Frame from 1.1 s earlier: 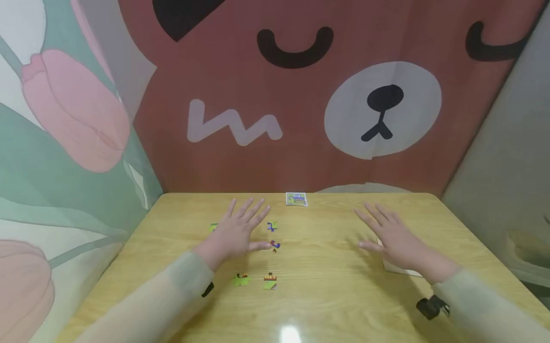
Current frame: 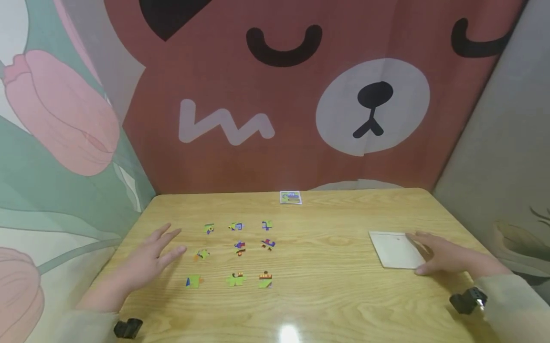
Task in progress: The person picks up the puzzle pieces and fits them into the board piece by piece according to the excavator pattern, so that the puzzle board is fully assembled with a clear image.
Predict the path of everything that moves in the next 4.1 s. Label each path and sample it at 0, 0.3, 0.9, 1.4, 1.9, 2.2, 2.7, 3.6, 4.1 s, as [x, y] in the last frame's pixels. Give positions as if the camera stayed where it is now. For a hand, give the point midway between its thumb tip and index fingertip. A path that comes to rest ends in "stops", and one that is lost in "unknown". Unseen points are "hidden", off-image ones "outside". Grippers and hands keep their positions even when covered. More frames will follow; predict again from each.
white square puzzle board: [398, 250] [397, 255] [354, 244] [311, 252] stops
green corner puzzle piece with blue triangle: [193, 281] [193, 281] [193, 281] [193, 281] [194, 280] [195, 280] [214, 273] [298, 254] [300, 259]
left hand: [186, 240] [173, 247] [178, 257] [190, 280] [197, 282] [196, 281] [216, 265] [297, 250] [300, 256]
right hand: [415, 254] [409, 253] [368, 244] [325, 248] [327, 251] [329, 252] unknown

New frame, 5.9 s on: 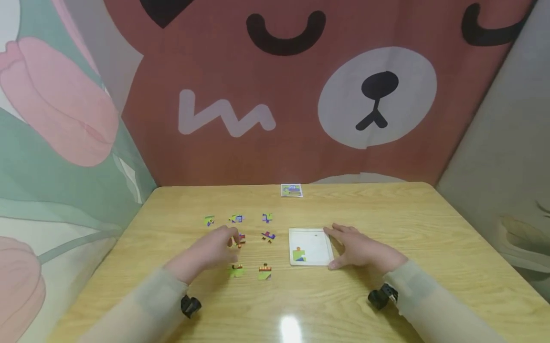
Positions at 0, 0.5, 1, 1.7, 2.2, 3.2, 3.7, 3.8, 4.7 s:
green puzzle piece with small track section: [237, 272] [237, 271] [242, 271] [307, 251] [311, 255] stops
left hand: [242, 253] [235, 273] [240, 267] [305, 247] [311, 251] [310, 256] [308, 247] [308, 246] [269, 269]

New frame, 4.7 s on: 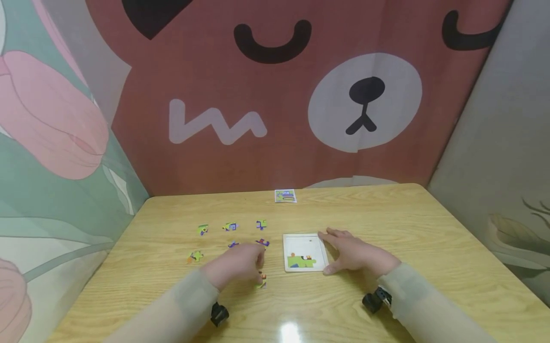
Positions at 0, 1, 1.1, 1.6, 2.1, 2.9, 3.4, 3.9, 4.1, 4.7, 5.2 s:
green corner puzzle piece with orange track: [262, 280] [281, 275] [288, 269] [312, 260] [317, 260] stops
left hand: [264, 275] [284, 269] [291, 263] [316, 255] [321, 255] [319, 258] stops

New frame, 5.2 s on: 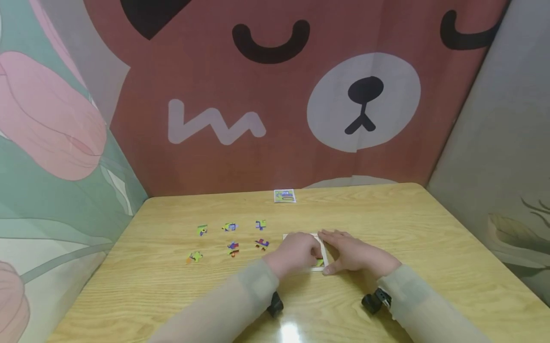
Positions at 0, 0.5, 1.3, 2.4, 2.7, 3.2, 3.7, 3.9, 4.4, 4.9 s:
left hand: [320, 261] [310, 258] [307, 247] [306, 268] [310, 256] [319, 258] [321, 257] [320, 258] stops

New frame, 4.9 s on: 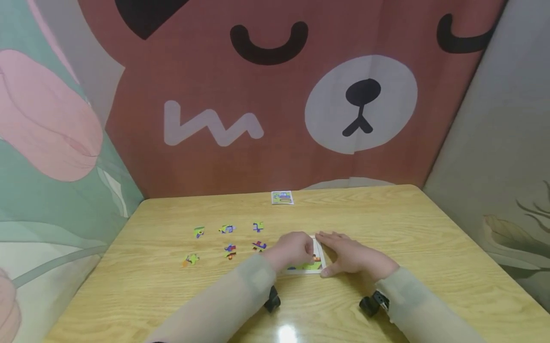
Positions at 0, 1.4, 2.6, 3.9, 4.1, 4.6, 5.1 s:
green and orange puzzle piece: [192, 259] [192, 259] [192, 259] [271, 242] [285, 248] [290, 252] [291, 254]
left hand: [315, 261] [309, 276] [194, 250] [270, 238] [283, 243] [289, 248] [291, 250]

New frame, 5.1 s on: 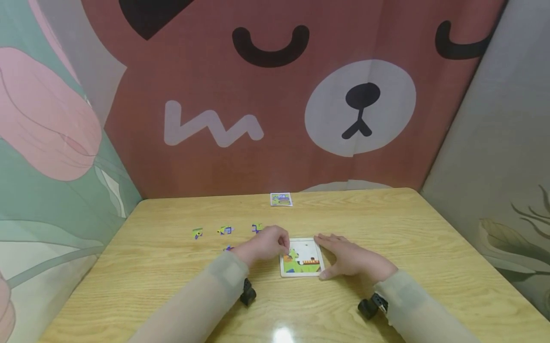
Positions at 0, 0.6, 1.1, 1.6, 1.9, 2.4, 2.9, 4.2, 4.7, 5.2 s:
purple, blue and red puzzle piece: [229, 249] [229, 249] [229, 249] [229, 253] [230, 253] [262, 247] [298, 251] [300, 256] stops
left hand: [290, 252] [288, 249] [240, 243] [231, 253] [232, 251] [264, 239] [298, 243] [302, 255] [301, 249] [266, 240]

